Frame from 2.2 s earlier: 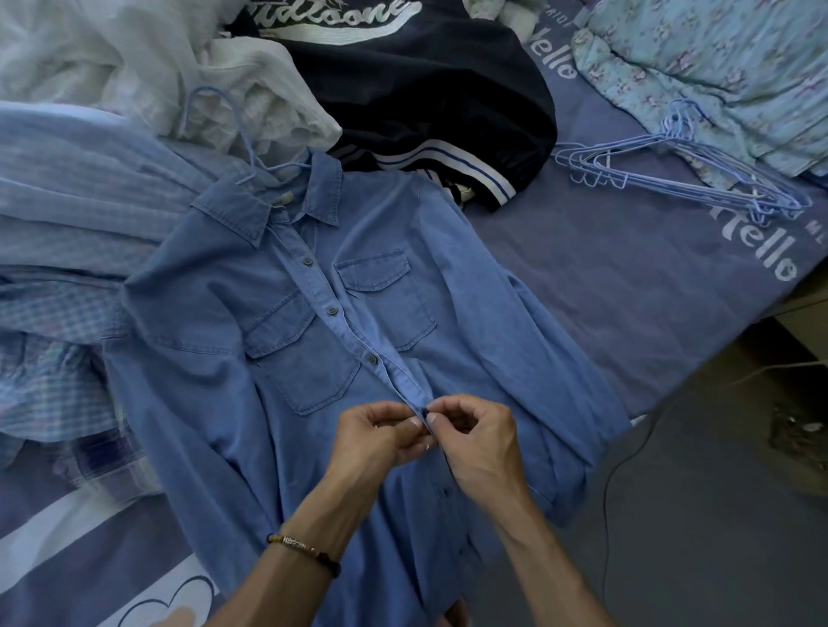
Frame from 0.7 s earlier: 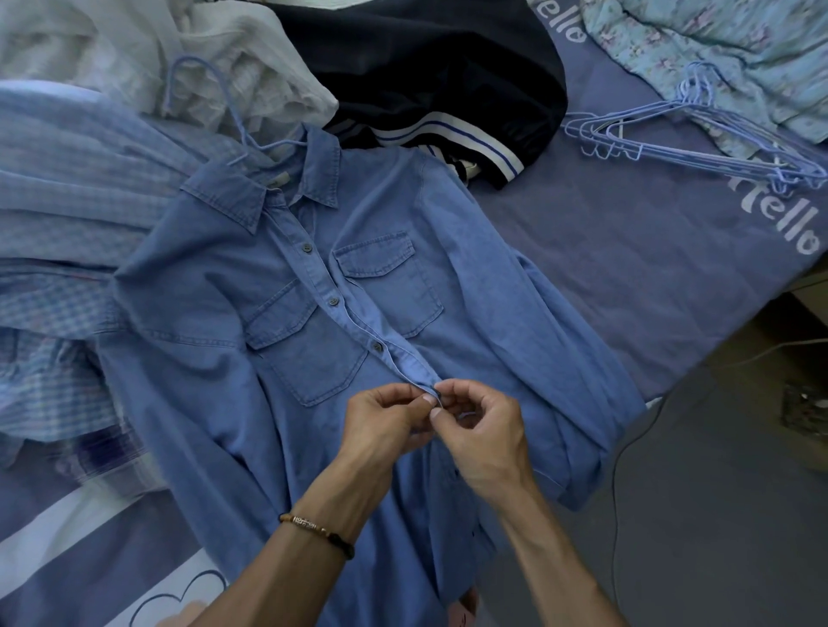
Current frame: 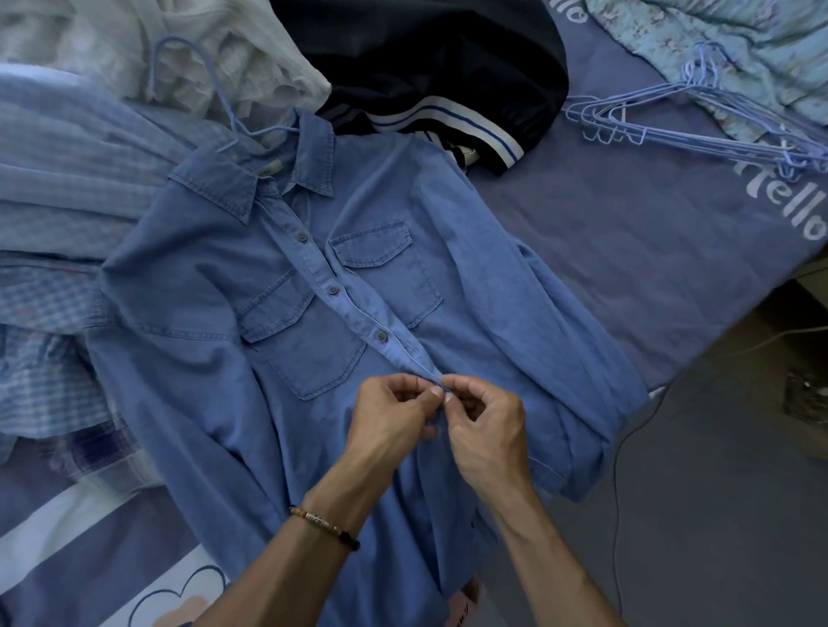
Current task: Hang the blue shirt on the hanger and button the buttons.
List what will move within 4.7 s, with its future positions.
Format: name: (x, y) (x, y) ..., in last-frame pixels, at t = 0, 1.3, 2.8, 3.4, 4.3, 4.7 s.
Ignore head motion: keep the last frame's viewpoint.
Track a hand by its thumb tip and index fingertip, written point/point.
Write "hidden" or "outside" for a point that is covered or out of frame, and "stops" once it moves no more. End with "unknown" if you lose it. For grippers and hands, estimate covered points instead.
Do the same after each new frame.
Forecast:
blue denim shirt: (362, 336) (364, 341) (389, 355) (389, 354) (384, 353) (379, 348)
left hand: (436, 388)/(442, 398) (430, 399)/(414, 408) (500, 483)/(500, 480) (493, 465)/(500, 473) (418, 439)/(423, 450) (441, 479)/(422, 451)
right hand: (447, 393)/(438, 378) (430, 487)/(417, 495) (518, 461)/(518, 471) (510, 469)/(501, 466) (450, 491)/(461, 498) (486, 505)/(475, 513)

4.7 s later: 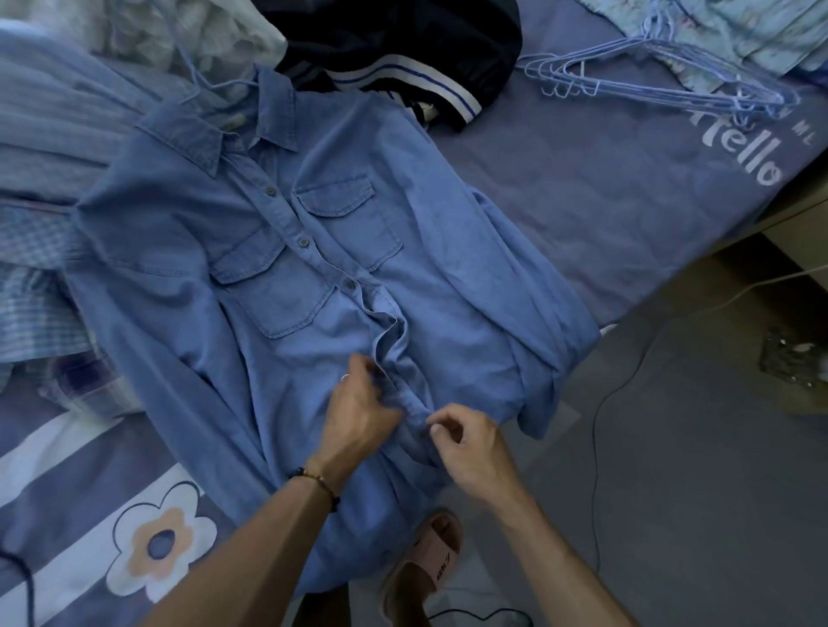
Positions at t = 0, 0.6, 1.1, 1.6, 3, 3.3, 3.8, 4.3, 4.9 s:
left hand: (397, 404)/(379, 380) (382, 439)/(372, 448) (499, 418)/(486, 416) (519, 421)/(506, 416) (511, 399)/(506, 389) (499, 400)/(494, 391) (500, 389)/(499, 385) (497, 389)/(493, 376) (485, 371)/(503, 366)
right hand: (437, 425)/(426, 431) (429, 427)/(433, 434) (533, 403)/(535, 406) (531, 408)/(530, 408) (508, 400)/(511, 397) (499, 403)/(496, 394) (509, 392)/(498, 384) (511, 385)/(501, 380) (502, 392)/(507, 386)

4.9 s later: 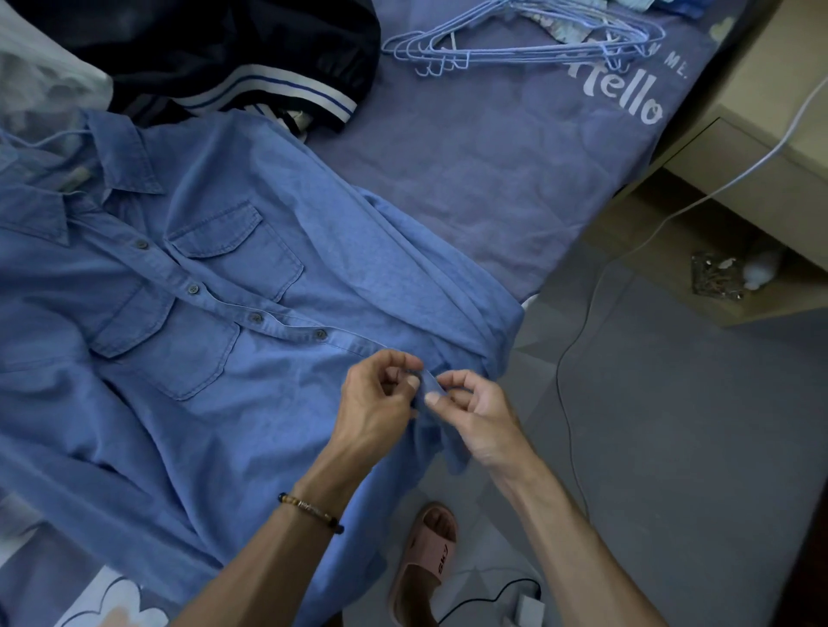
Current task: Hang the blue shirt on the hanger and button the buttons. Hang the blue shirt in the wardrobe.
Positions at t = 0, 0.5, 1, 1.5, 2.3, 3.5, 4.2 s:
blue denim shirt: (242, 327) (237, 315) (237, 315) (190, 285) hidden hidden hidden
light blue wire hanger: (10, 136) (10, 136) (10, 136) outside hidden hidden hidden
left hand: (406, 381)/(419, 373) (380, 366)/(397, 359) (25, 248)/(11, 222) (9, 206)/outside unknown
right hand: (427, 398)/(430, 391) (449, 365)/(455, 351) (122, 238)/(125, 186) outside/(58, 152) unknown

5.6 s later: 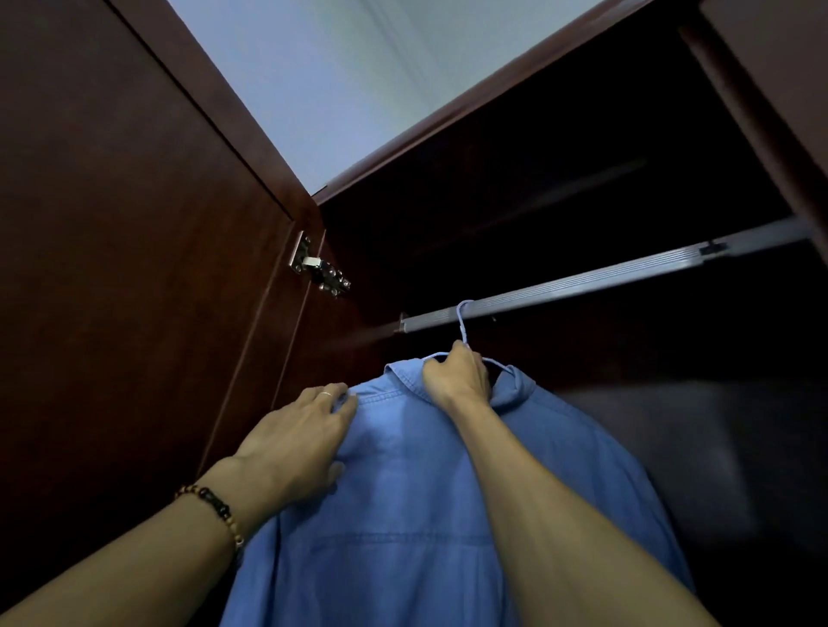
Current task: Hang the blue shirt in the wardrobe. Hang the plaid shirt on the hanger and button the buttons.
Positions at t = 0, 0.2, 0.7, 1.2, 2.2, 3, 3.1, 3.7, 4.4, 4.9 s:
blue denim shirt: (446, 517) (455, 579) outside outside hidden hidden hidden hidden hidden hidden
light blue wire hanger: (464, 343) (465, 346) (542, 338) hidden hidden hidden hidden hidden hidden hidden
left hand: (352, 458)/(361, 384) (325, 522)/(330, 428) unknown
right hand: (435, 362)/(447, 354) (417, 372)/(443, 339) outside/(180, 573) unknown

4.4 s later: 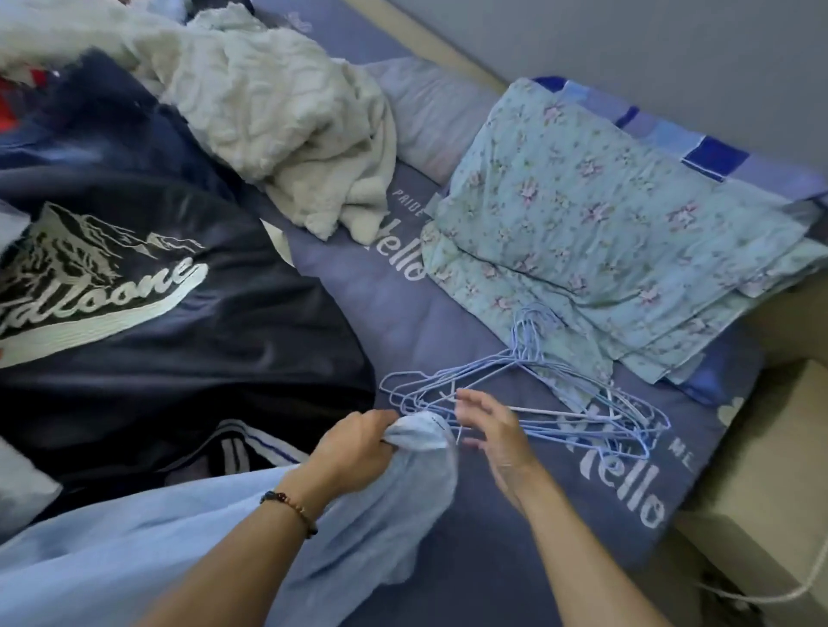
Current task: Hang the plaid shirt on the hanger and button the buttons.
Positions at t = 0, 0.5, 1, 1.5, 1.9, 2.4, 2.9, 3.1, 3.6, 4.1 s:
light blue plaid shirt: (272, 543) (321, 485) (332, 476) (418, 494) (486, 501) (520, 490) hidden hidden hidden hidden
light blue wire hanger: hidden (524, 357) (527, 378) (672, 414) (781, 450) (755, 305) hidden hidden hidden hidden
left hand: (390, 442)/(384, 445) (417, 387)/(424, 386) (448, 378)/(436, 381) (594, 386)/(591, 376) (616, 413)/(620, 403) (678, 338)/(633, 314) unknown
right hand: (442, 412)/(449, 399) (487, 367)/(522, 358) (540, 392)/(558, 368) (682, 440)/(669, 400) (748, 451)/(720, 431) (724, 308)/(742, 361) unknown

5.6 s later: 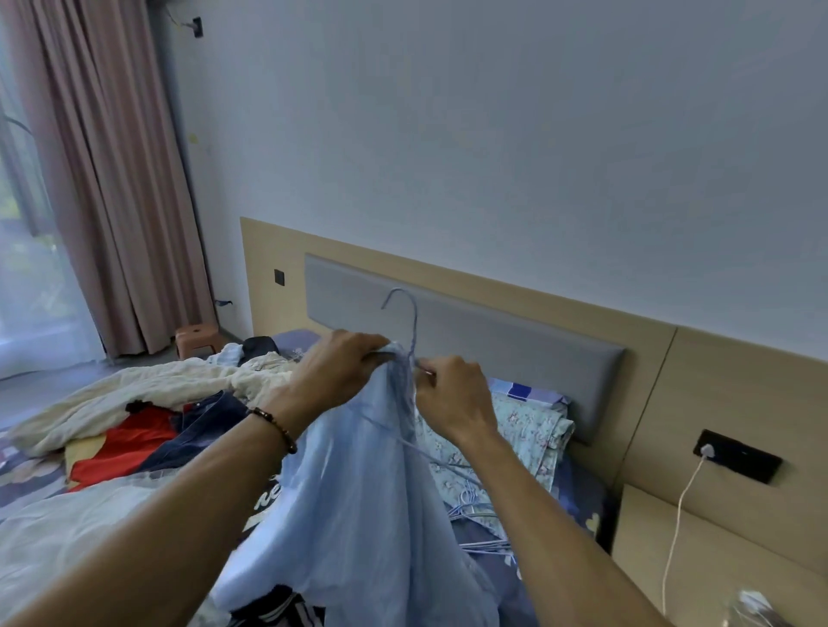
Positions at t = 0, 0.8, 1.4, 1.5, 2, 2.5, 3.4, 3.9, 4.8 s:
light blue plaid shirt: (369, 511) (341, 514) (306, 507) (298, 507) (312, 499) (337, 507) (348, 518) (353, 527) (366, 540)
light blue wire hanger: (411, 362) (376, 359) (317, 343) (303, 338) (325, 345) (341, 350) (335, 372) (354, 382) (355, 400)
left hand: (388, 352)/(381, 358) (356, 372)/(337, 373) (302, 352)/(286, 361) (292, 342)/(275, 351) (311, 355)/(293, 372) (319, 355)/(309, 368) (337, 401)/(338, 405) (326, 420)/(300, 398) (347, 422)/(349, 430)
right hand: (423, 368)/(413, 381) (478, 418)/(471, 411) (393, 411)/(382, 380) (398, 437)/(373, 428) (382, 381)/(379, 349) (354, 377)/(371, 398) (355, 388)/(347, 396) (358, 404)/(369, 419) (358, 420)/(364, 438)

